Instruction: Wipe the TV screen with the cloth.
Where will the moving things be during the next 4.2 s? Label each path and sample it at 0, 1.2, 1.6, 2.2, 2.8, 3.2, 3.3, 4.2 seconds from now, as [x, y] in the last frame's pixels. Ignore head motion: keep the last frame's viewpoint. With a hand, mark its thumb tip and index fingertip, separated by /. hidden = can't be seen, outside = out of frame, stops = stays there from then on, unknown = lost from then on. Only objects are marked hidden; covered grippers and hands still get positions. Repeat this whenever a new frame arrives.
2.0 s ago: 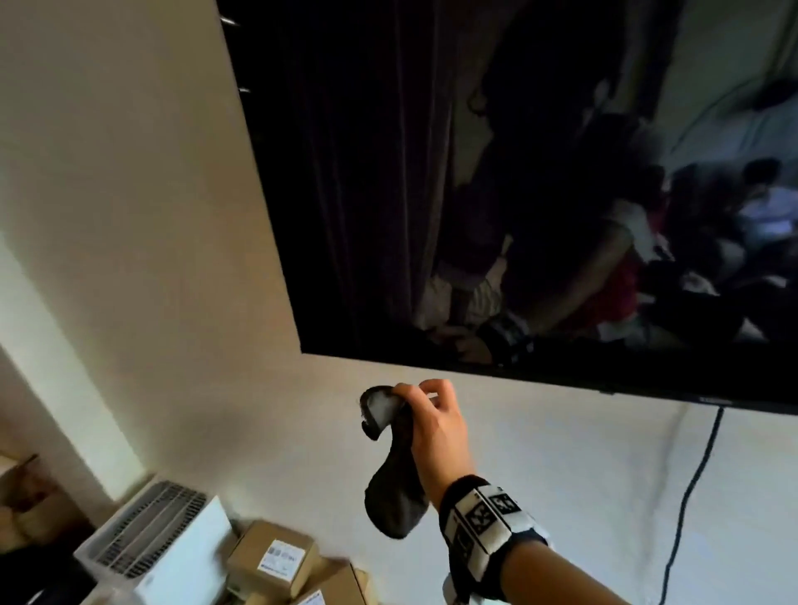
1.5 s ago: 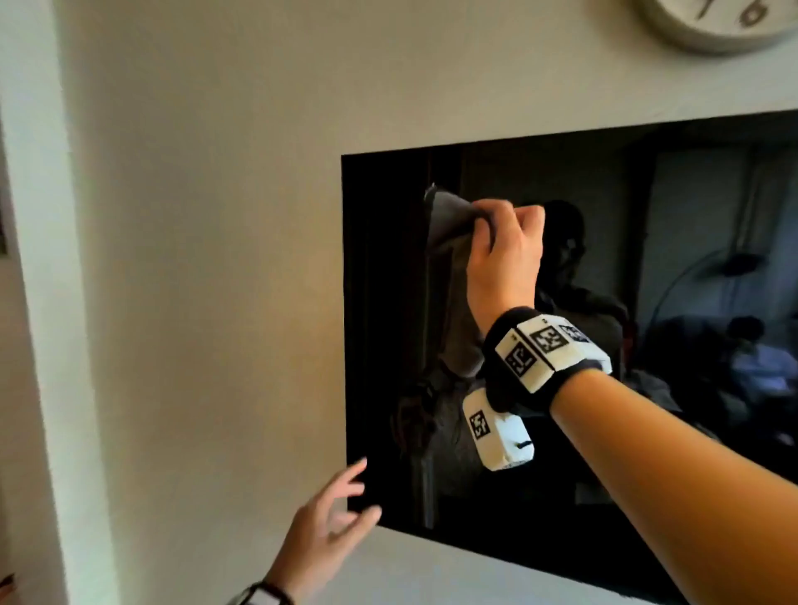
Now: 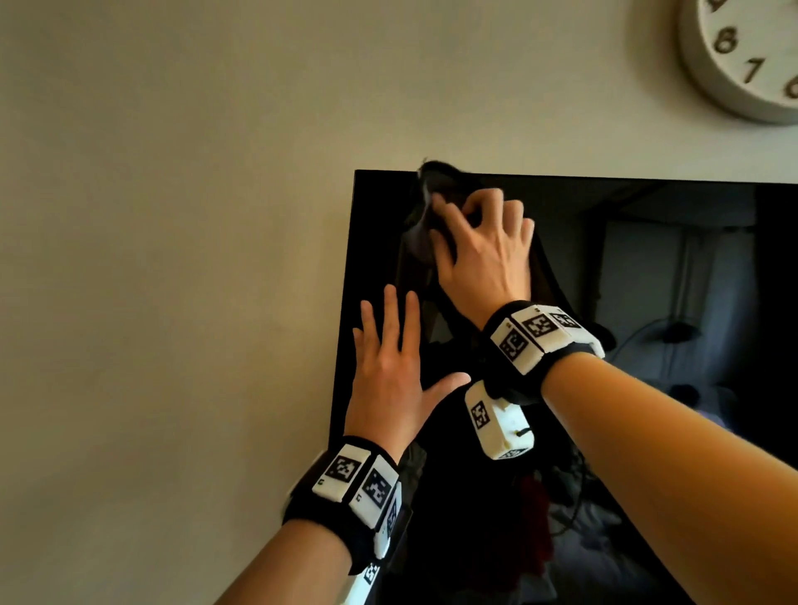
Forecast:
dark gray cleaning cloth: [443, 225] [619, 216] [637, 232] [696, 250] outside [796, 259] outside outside
left hand: [470, 369]/[410, 302] [587, 401]/[500, 292] [588, 400]/[497, 294] [731, 441]/[636, 299] [736, 446]/[631, 308] [735, 446]/[627, 316] [735, 445]/[628, 315] outside
right hand: [437, 231]/[441, 201] [602, 243]/[617, 194] [624, 249]/[646, 196] [703, 261]/[717, 211] [784, 266]/outside [797, 270]/outside outside outside

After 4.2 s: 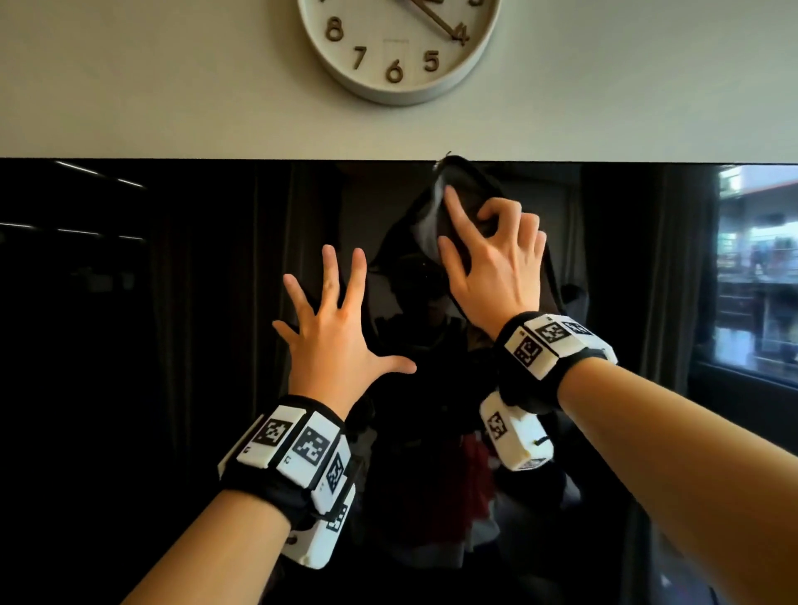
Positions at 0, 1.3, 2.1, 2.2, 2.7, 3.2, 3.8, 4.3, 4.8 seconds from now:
dark gray cleaning cloth: [458, 218] [574, 230] [661, 219] [689, 209] [722, 218] [751, 224] [757, 277] [774, 301] [702, 296]
left hand: [420, 366]/[356, 254] [584, 384]/[505, 256] [579, 389]/[508, 268] [579, 390]/[508, 268] [582, 390]/[510, 268] [708, 403]/[652, 276] [685, 406]/[646, 281] [681, 407]/[642, 287] [600, 446]/[525, 330]
right hand: [458, 231]/[470, 189] [571, 244]/[582, 201] [651, 239]/[660, 205] [676, 227]/[693, 189] [715, 233]/[735, 198] [734, 236]/[758, 198] [734, 287]/[763, 250] [734, 316]/[737, 296] [667, 315]/[690, 281]

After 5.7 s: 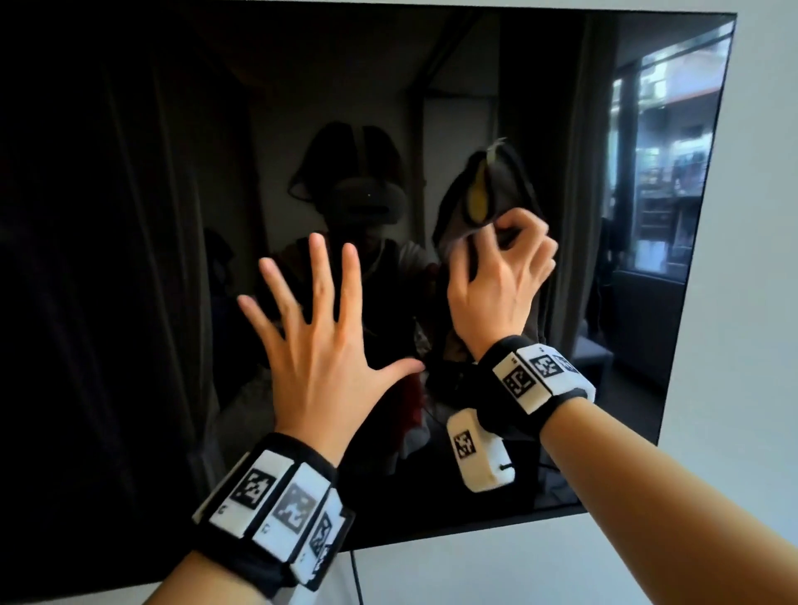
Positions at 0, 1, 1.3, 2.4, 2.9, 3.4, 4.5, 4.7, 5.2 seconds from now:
dark gray cleaning cloth: [486, 210] [360, 220] [347, 225] [161, 268] [95, 283] outside outside outside outside
left hand: [421, 360]/[341, 251] [333, 391]/[254, 292] [318, 403]/[250, 298] [180, 429]/[91, 322] [79, 435]/outside [13, 438]/outside outside outside outside
right hand: [461, 236]/[471, 203] [343, 242]/[358, 193] [331, 247]/[348, 200] [161, 288]/[161, 235] [102, 302]/[98, 249] [3, 298]/[2, 253] outside outside outside

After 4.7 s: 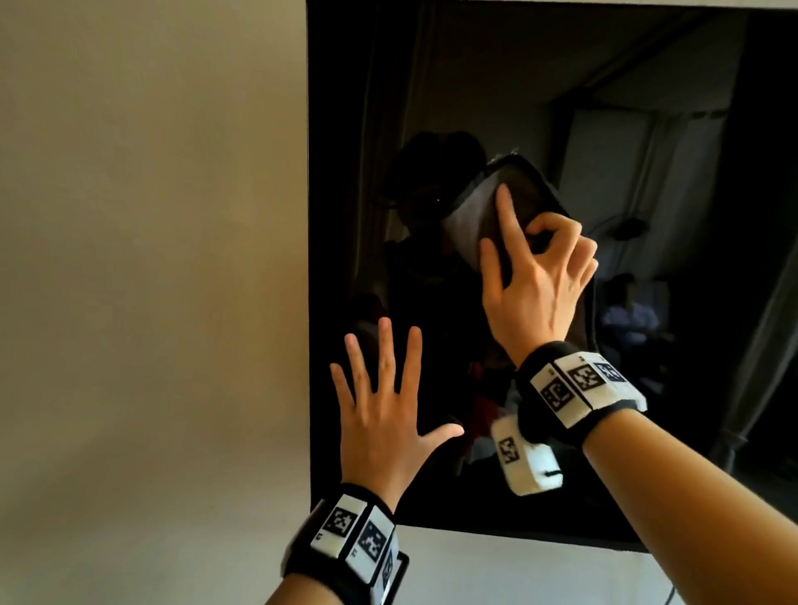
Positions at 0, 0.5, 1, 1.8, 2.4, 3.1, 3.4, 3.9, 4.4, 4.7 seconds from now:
dark gray cleaning cloth: [507, 222] [468, 223] [387, 291] [391, 326] [389, 361] [489, 321] [516, 341] [545, 365] [636, 322] [655, 336]
left hand: [464, 430]/[408, 335] [456, 446]/[403, 350] [454, 479]/[396, 386] [441, 494]/[392, 408] [455, 479]/[402, 417] [519, 480]/[440, 421] [534, 463]/[445, 415] [544, 463]/[454, 417] [588, 450]/[488, 414] [584, 450]/[489, 415]
right hand: [482, 252]/[497, 205] [449, 251]/[460, 204] [385, 296]/[375, 252] [391, 322]/[380, 281] [386, 360]/[371, 322] [485, 337]/[482, 298] [512, 356]/[505, 319] [538, 376]/[531, 339] [622, 341]/[629, 299] [642, 357]/[649, 315]

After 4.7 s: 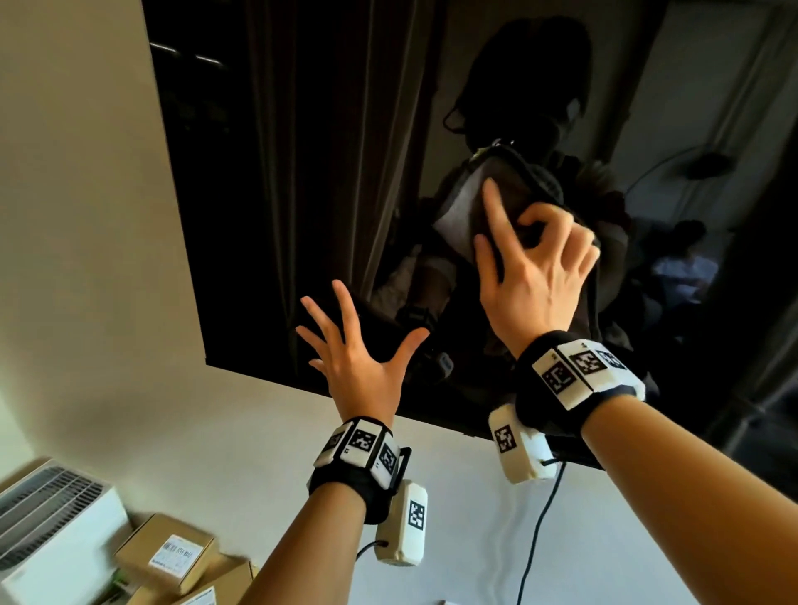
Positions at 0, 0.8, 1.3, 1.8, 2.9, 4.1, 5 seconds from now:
dark gray cleaning cloth: [501, 212] [546, 265] [598, 274] [687, 254] [769, 341] outside outside
left hand: [429, 330]/[339, 285] [528, 381]/[438, 306] [527, 375]/[438, 304] [556, 369]/[463, 302] [652, 398]/[590, 317] outside/[788, 354] outside/[779, 362]
right hand: [486, 235]/[497, 187] [542, 273]/[549, 229] [587, 280]/[604, 237] [661, 266]/[693, 224] [748, 344]/[762, 301] outside outside

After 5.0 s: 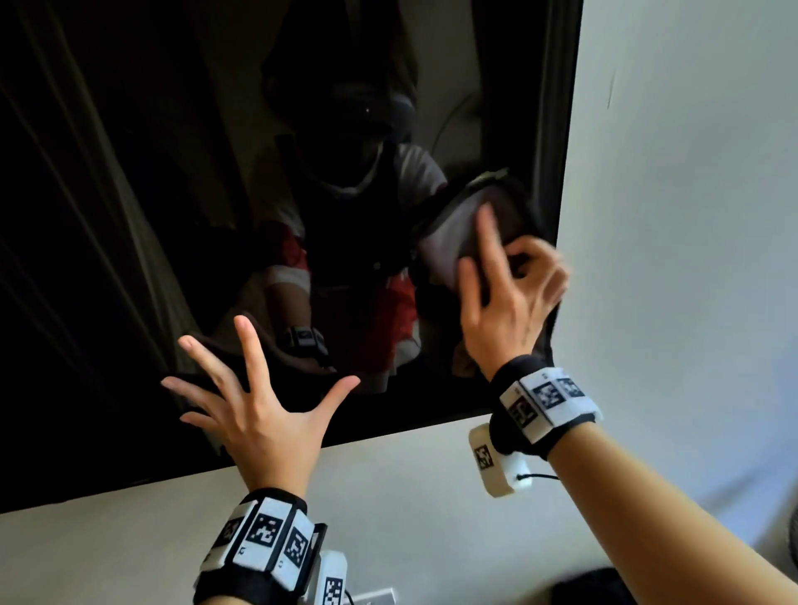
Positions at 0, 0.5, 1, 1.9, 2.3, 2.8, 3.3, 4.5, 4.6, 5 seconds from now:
dark gray cleaning cloth: [480, 240] [484, 305] [516, 333] [442, 349] [415, 358] [307, 375] [276, 388] [117, 419] [36, 438] [26, 429]
left hand: [360, 379]/[247, 320] [359, 380]/[246, 322] [340, 407]/[266, 335] [309, 405]/[252, 333] [262, 421]/[191, 347] [203, 420]/[140, 356] [164, 434]/[97, 368] outside outside outside
right hand: [463, 262]/[479, 220] [466, 313]/[491, 276] [487, 339]/[525, 315] [412, 355]/[452, 332] [384, 365]/[428, 343] [284, 377]/[326, 352] [254, 391]/[303, 367] [92, 424]/[141, 402] [19, 444]/[58, 413] [7, 431]/[49, 403]

